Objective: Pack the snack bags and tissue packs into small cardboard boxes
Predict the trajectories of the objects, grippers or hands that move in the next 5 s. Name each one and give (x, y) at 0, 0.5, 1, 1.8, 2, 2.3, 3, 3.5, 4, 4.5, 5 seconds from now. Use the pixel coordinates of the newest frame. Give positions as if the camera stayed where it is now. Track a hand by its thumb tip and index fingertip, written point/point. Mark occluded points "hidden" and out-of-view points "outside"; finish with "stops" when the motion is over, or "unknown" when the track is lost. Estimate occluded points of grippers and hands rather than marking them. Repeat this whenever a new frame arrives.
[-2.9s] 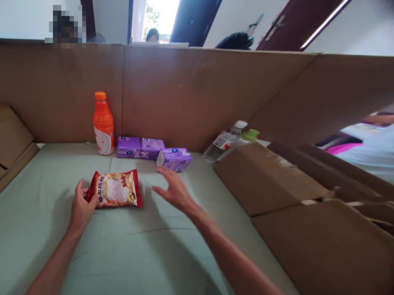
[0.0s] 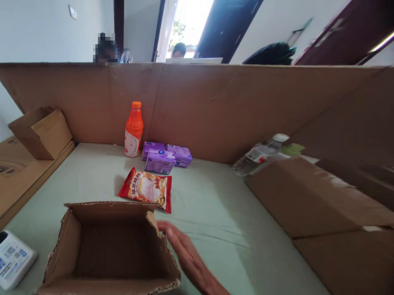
red-edged walnut snack bag: (147, 188) (146, 188) (148, 195) (152, 213) (160, 214) (141, 221) (151, 217) stops
small cardboard box: (111, 250) (136, 236) (157, 224) (159, 233) (163, 231) (156, 217) (158, 217) (155, 217) (156, 216) (152, 211) (149, 210)
right hand: (164, 224)/(152, 222) (149, 189)/(149, 185) unknown

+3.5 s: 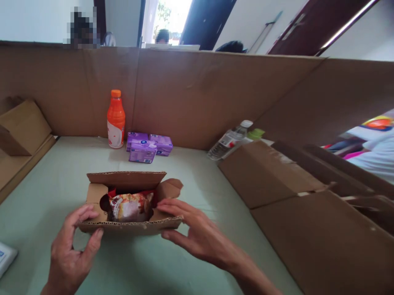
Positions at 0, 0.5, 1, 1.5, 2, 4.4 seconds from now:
small cardboard box: (132, 205) (132, 203) (129, 199) (127, 199) (128, 193) (235, 172)
small cardboard box: (23, 127) (23, 127) (23, 127) (23, 127) hidden (115, 200)
left hand: (95, 227)/(89, 207) (96, 217)/(81, 191) (100, 201)/(98, 173) (102, 199)/(91, 172) (102, 194)/(99, 183) (72, 208)/(77, 213)
right hand: (165, 232)/(158, 209) (160, 221)/(162, 195) (156, 216)/(151, 190) (155, 199)/(154, 176) (151, 220)/(153, 193) unknown

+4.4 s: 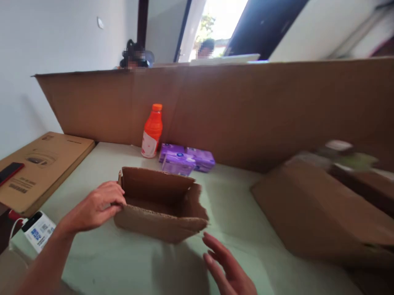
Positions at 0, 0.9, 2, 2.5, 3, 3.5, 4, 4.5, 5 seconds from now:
purple tissue pack: (179, 165) (179, 159) (162, 220) (167, 218) (167, 218) hidden hidden hidden hidden
small cardboard box: (160, 205) (177, 212) (177, 219) (176, 215) (171, 219) (165, 218) (158, 207) outside outside
left hand: (118, 203)/(121, 209) (130, 237)/(116, 186) (139, 241)/(129, 190) (133, 239)/(123, 197) (139, 225)/(137, 212) (138, 216)/(136, 192) (140, 206)/(140, 192) outside/(243, 272) outside/(225, 284)

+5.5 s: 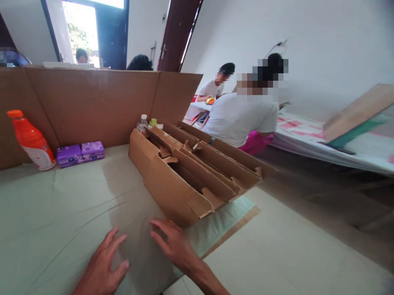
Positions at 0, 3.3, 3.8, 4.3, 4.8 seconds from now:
red-edged walnut snack bag: hidden hidden hidden (148, 132) (136, 148)
purple tissue pack: hidden (70, 186) (70, 162) (70, 145) (70, 145)
small cardboard box: (147, 149) hidden hidden (145, 149) (132, 161)
left hand: (122, 261)/(127, 237) (64, 184)/(67, 184) unknown

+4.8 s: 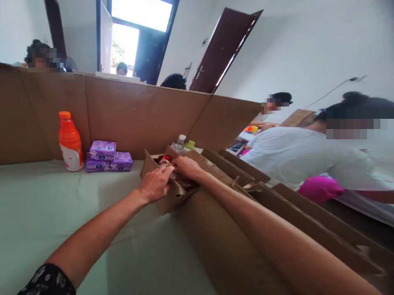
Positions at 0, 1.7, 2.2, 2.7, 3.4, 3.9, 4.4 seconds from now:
red-edged walnut snack bag: (167, 165) (82, 176) stops
small cardboard box: (165, 180) (180, 172) stops
red and white rice cracker bag: hidden hidden hidden (203, 132) (119, 167) stops
left hand: (170, 184)/(175, 172) (67, 186)/(70, 189) (92, 206)/(88, 203) (85, 209)/(86, 207) (100, 223)/(101, 219) (134, 241)/(131, 236) (146, 238)/(143, 229)
right hand: (168, 170)/(172, 168) (208, 159)/(209, 160) unknown

